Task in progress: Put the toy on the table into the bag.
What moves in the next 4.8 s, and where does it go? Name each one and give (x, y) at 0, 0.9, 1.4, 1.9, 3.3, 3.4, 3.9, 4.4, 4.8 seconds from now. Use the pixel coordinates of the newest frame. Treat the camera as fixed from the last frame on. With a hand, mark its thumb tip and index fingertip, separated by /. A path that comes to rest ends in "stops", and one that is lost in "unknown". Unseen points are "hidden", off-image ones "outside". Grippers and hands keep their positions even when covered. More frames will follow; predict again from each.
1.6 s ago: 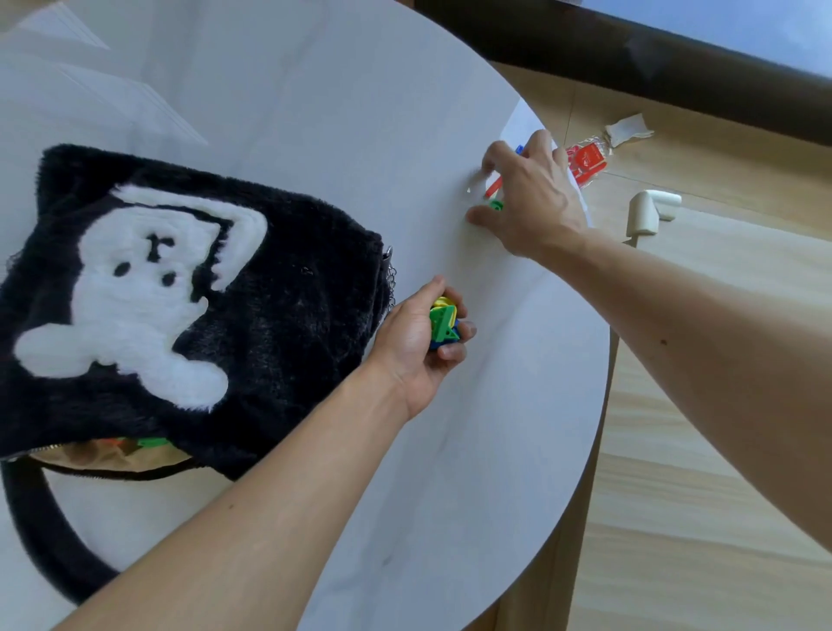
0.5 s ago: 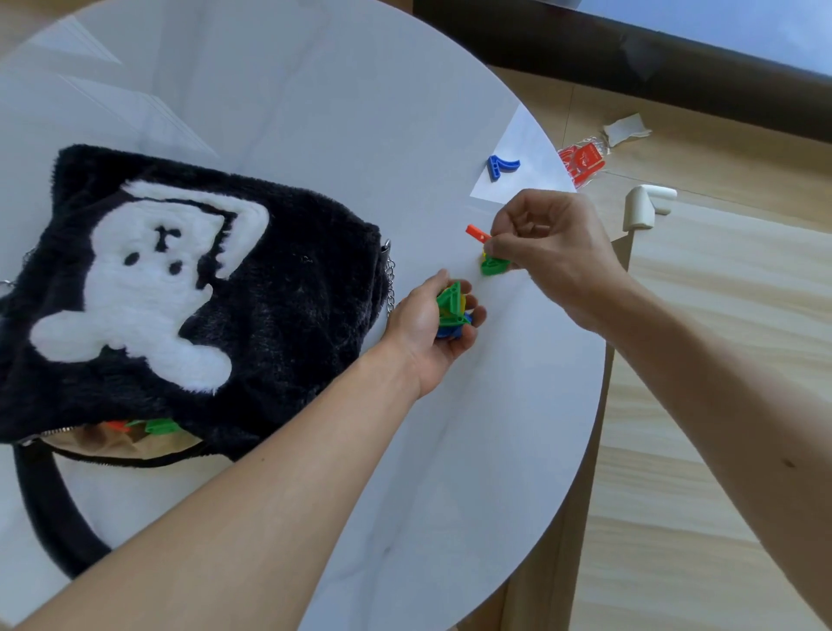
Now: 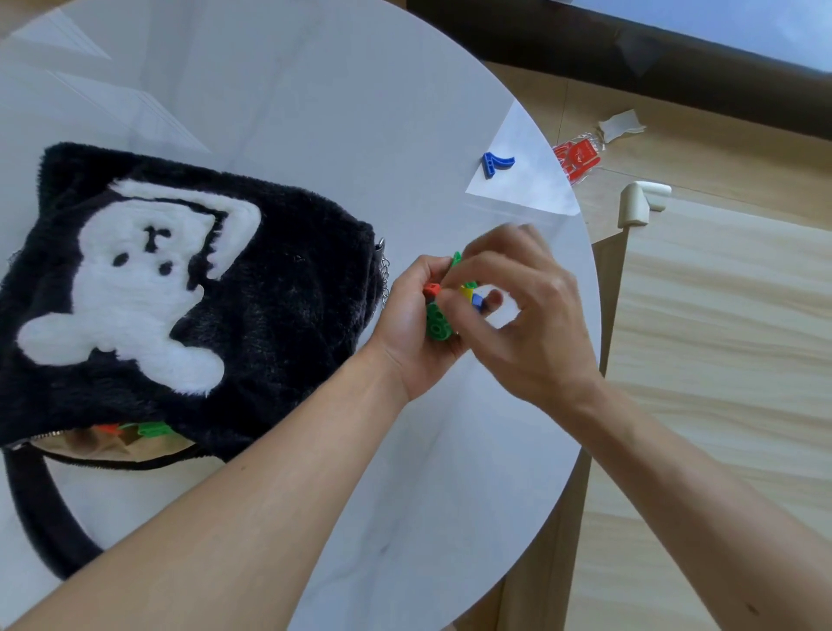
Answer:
black furry bag with white bear: (182, 299) (182, 299) (182, 299) (182, 299) (125, 307) (111, 312) (98, 312) (93, 315) (132, 312)
bunch of colorful plastic toy pieces: (445, 310) (443, 318) (435, 325) (445, 343) (221, 413) (226, 395) (224, 352) (225, 357) (203, 381)
blue Y-shaped toy piece: (495, 164) (495, 164) (478, 150) (398, 326) outside outside hidden hidden hidden
left hand: (463, 270)/(490, 271) (445, 272)/(462, 287) (429, 277)/(449, 294) (421, 275)/(474, 286) (90, 420)/(120, 422) (95, 399)/(123, 401) (75, 392)/(95, 355) (82, 427)/(116, 368) (92, 490)/(76, 409)
right hand: (458, 290)/(453, 288) (474, 163)/(490, 141) (494, 165)/(499, 154) (445, 320)/(427, 323) (99, 368)/(53, 313) (68, 355)/(28, 299) (82, 364)/(49, 325) (108, 380)/(64, 358) (159, 401)/(110, 382)

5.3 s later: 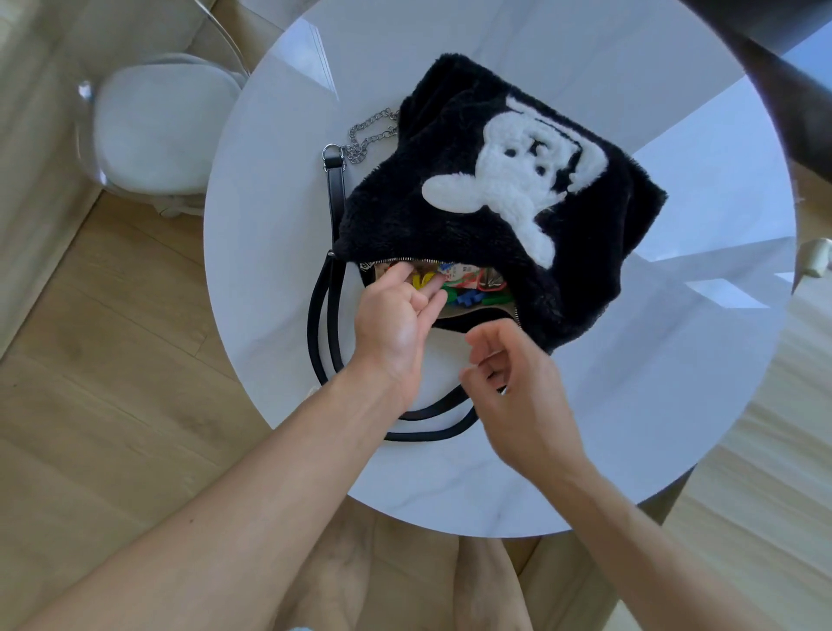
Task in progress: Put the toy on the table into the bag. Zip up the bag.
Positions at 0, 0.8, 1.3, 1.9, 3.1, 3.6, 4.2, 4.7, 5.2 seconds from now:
small rounded blue toy piece: (336, 205) (336, 205) (336, 205) (336, 205) (409, 292) (413, 287) (413, 287) hidden hidden
left hand: (417, 319)/(414, 260) (338, 260)/(338, 228) (354, 264)/(346, 255) (351, 257)/(315, 270) (403, 296)/(402, 277) (319, 283)/(343, 248) (348, 247)/(326, 253) (370, 241)/(336, 243) (344, 213)/(328, 196)
right hand: (472, 370)/(466, 345) (382, 327)/(397, 292) (368, 308)/(363, 299) (361, 279)/(345, 300) (432, 343)/(425, 350) (396, 338)/(383, 339) (343, 272)/(339, 272) (405, 271)/(401, 298) (510, 335)/(493, 361)

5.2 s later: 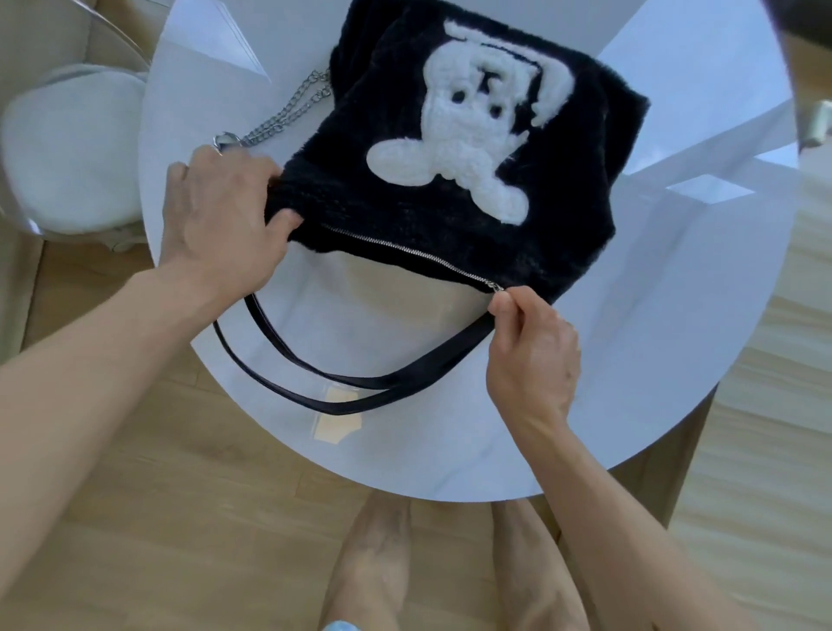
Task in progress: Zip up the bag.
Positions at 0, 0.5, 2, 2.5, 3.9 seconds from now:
black furry bag with white bear: (462, 150) (456, 156) (467, 168) (464, 162) (462, 160)
left hand: (297, 201)/(275, 186) (455, 269)/(469, 238) (453, 264)/(472, 242) (437, 241)/(460, 242) (391, 189)/(361, 100)
right hand: (513, 291)/(500, 323) (520, 303)/(552, 287) (466, 266)/(463, 301) (526, 301)/(501, 327) (515, 200)/(579, 153)

